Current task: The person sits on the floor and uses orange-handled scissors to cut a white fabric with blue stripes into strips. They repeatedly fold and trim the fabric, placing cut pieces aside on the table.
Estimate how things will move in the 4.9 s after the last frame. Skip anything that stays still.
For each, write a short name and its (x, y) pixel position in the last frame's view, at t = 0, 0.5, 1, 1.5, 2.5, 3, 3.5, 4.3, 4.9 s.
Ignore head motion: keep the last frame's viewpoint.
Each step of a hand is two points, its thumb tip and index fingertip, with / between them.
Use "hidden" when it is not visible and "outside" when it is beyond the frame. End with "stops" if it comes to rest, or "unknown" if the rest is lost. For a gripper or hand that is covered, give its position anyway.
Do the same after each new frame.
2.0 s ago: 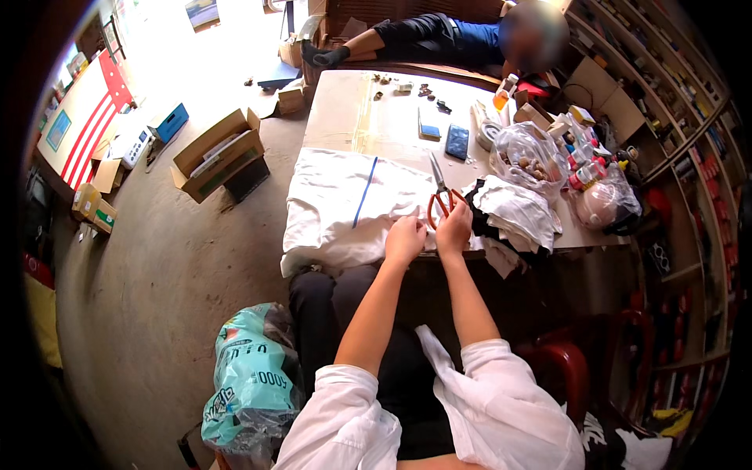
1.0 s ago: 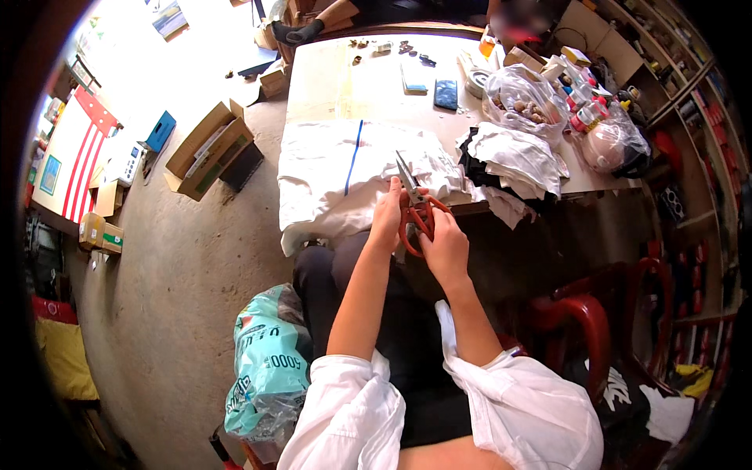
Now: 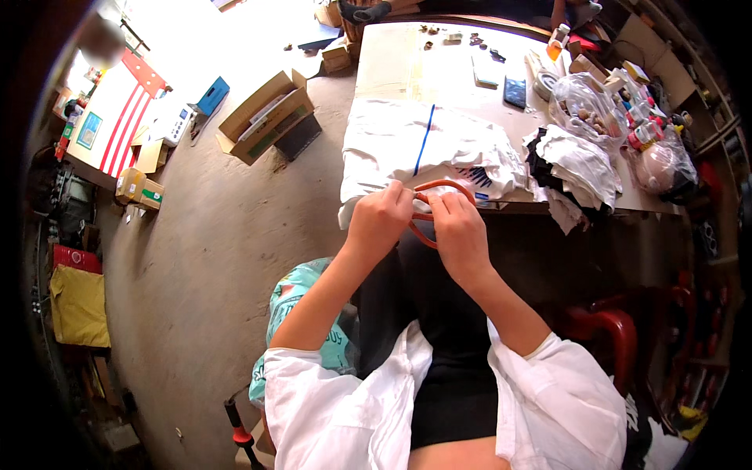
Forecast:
orange-handled scissors: (416, 206) (402, 207) (392, 228) (392, 240) (491, 159) (471, 137) (471, 107) (465, 102) (457, 168)
white garment with blue stripes: (422, 155) (422, 155) (422, 155) (422, 155) (422, 155) (422, 155) (420, 148) (411, 141) (397, 132)
left hand: (403, 202)/(402, 198) (386, 210)/(388, 198) (387, 240)/(365, 231) (387, 240)/(389, 231) outside (179, 453)/(285, 469) (308, 167)/(322, 176) (334, 152)/(333, 158) (319, 59)/(323, 67)
right hand: (438, 214)/(435, 200) (426, 217)/(422, 197) (420, 234)/(414, 212) (416, 251)/(411, 226) (468, 168)/(488, 169) (460, 143)/(477, 139) (469, 115)/(478, 107) (459, 106)/(473, 105) (449, 170)/(460, 172)

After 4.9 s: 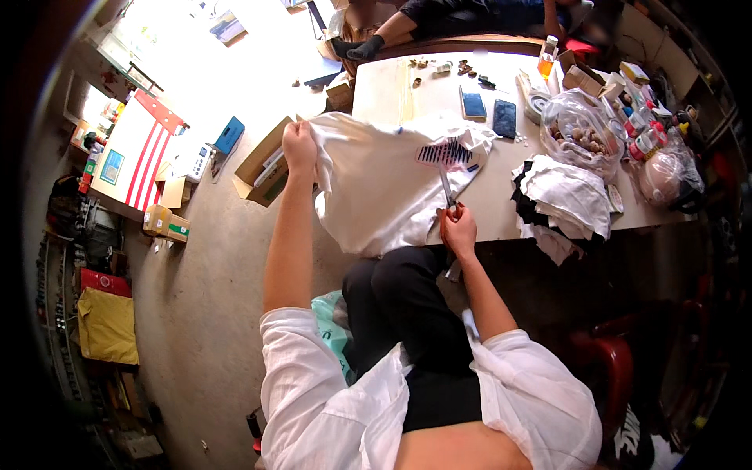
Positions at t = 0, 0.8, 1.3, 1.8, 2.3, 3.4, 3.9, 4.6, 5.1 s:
orange-handled scissors: (451, 207) (513, 233) (517, 231) (467, 254) (450, 238) (464, 258) (452, 244) (452, 235) (455, 232)
white garment with blue stripes: (390, 179) (425, 198) (432, 193) (412, 190) (404, 190) (418, 208) (426, 202) stops
left hand: (307, 123)/(312, 130) (355, 213)/(350, 214) (346, 217)/(346, 217) (299, 207)/(291, 203) (299, 195)/(294, 189) (427, 257)/(426, 244) (439, 229)/(438, 229) (446, 216)/(442, 215) (449, 225)/(449, 222)
right hand: (442, 211)/(455, 210) (491, 237)/(503, 237) (499, 240)/(513, 240) (459, 260)/(469, 264) (451, 218)/(445, 252) (459, 262)/(455, 272) (452, 241)/(445, 257) (452, 236)/(446, 255) (452, 231)/(442, 250)

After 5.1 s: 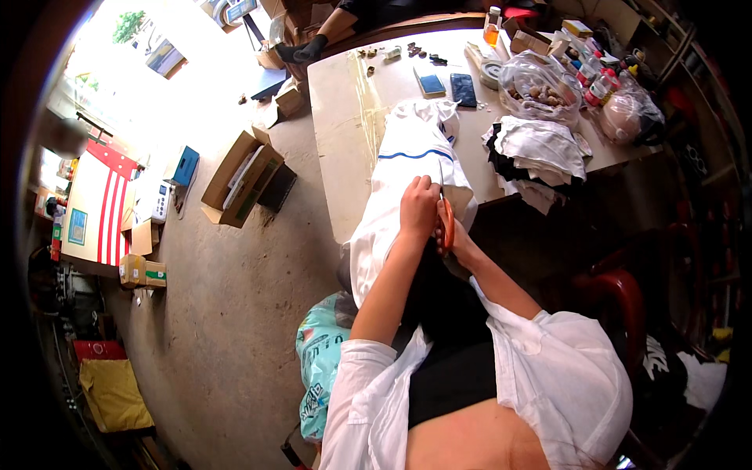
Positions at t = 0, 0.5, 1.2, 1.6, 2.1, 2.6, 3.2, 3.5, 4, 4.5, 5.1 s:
orange-handled scissors: (444, 203) (444, 199) (446, 186) (443, 179) (438, 175) (425, 177) (430, 209) (434, 204) (427, 185) (444, 181) (451, 189)
left hand: (436, 197)/(435, 195) (435, 193)/(433, 194) (437, 192)/(435, 193) (433, 192)/(431, 193) (430, 194)/(428, 194) (407, 188)/(405, 190) (355, 174)/(347, 176) (391, 183)/(381, 182) (415, 198)/(412, 195) (432, 210)/(426, 209) (378, 203)/(367, 203)
right hand: (442, 202)/(435, 223) (444, 195)/(437, 218) (447, 179)/(443, 200) (442, 173)/(430, 194) (436, 165)/(426, 193) (420, 171)/(417, 191) (429, 210)/(431, 235) (434, 204)/(432, 230) (433, 180)/(418, 207) (444, 180)/(429, 201) (457, 183)/(437, 208)

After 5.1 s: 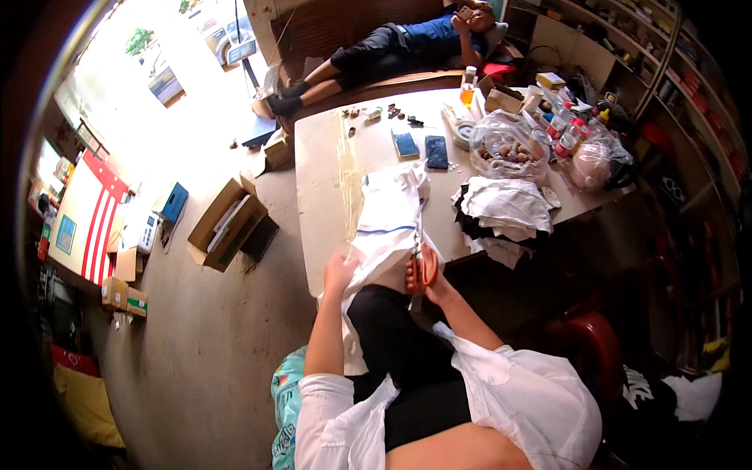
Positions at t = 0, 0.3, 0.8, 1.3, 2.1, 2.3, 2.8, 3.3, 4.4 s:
orange-handled scissors: (421, 249) (420, 250) (413, 248) (406, 262) (427, 270) (419, 247) (400, 232) (455, 244) (405, 281)
white garment with blue stripes: (385, 239) (391, 234) (382, 225) (381, 254) (370, 253) (363, 254) (358, 257) (363, 267) (367, 259)
left hand: (354, 260)/(344, 259) (355, 255)/(355, 253) (338, 234)/(337, 241) (336, 284)/(328, 283) (295, 250)/(296, 255) (296, 265)/(293, 271) (356, 276)/(350, 276) (379, 313)/(376, 304) (362, 309)/(357, 299)
right hand: (426, 243)/(408, 266) (427, 245)/(409, 266) (419, 246)/(399, 265) (413, 257)/(401, 282) (426, 271)/(423, 289) (405, 256)/(415, 264) (385, 239)/(402, 247) (436, 246)/(442, 246) (410, 282)/(406, 302)

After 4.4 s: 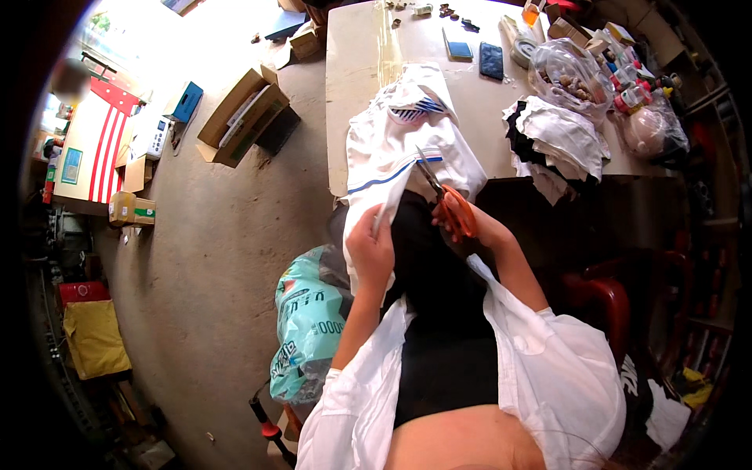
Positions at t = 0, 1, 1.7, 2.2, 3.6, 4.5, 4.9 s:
orange-handled scissors: (441, 192) (440, 206) (430, 180) (442, 190) (427, 156) stops
white garment with blue stripes: (402, 159) (410, 152) (401, 147) (397, 151) (402, 140) (405, 135) (400, 140)
left hand: (388, 218)/(383, 206) (412, 165)/(406, 161) (416, 164)/(413, 162) (419, 163)/(418, 161) (420, 165)/(417, 162) (411, 155)/(408, 147) (412, 152)/(410, 151)
right hand: (448, 194)/(437, 216) (444, 213)/(437, 231) (422, 191)/(431, 202) (435, 194)/(442, 213) (428, 159)/(430, 187) (430, 150)/(428, 177) (429, 146)/(427, 177)

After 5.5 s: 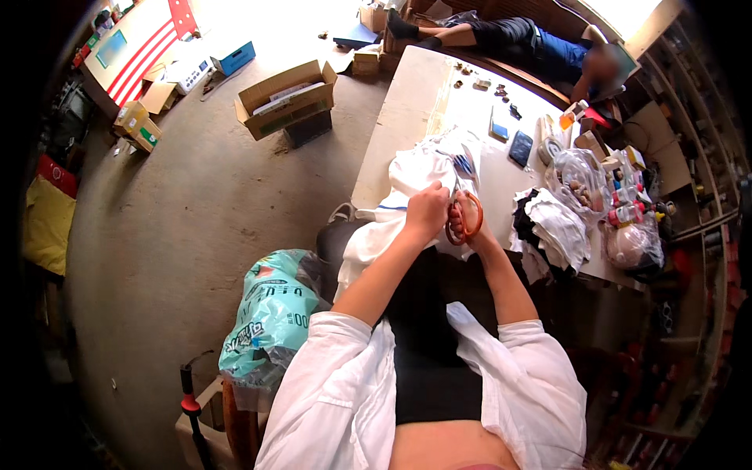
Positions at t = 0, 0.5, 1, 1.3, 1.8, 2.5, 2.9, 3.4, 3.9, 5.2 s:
orange-handled scissors: (459, 197) (469, 238) (496, 179) (462, 148) (476, 171) (440, 190) (506, 224) (505, 244) (471, 251) (454, 212)
white garment with blue stripes: (417, 192) (421, 198) (430, 193) (428, 189) (427, 189) (425, 191) (433, 188) (435, 198) (429, 193) (428, 186)
left hand: (445, 199)/(443, 201) (439, 203)/(437, 203) (435, 209)/(432, 207) (431, 198)/(428, 193) (426, 211)/(422, 200) (407, 185)/(409, 177) (428, 200)/(429, 196) (446, 191)/(433, 186) (392, 152)/(386, 152) (445, 190)/(442, 189)
right hand: (458, 192)/(458, 213) (476, 234)/(463, 254) (467, 185)/(481, 187) (464, 152)/(472, 153) (465, 174)/(475, 179) (426, 200)/(452, 197) (488, 222)/(493, 222) (493, 241)/(494, 249) (465, 250)/(457, 258) (454, 212)/(443, 225)

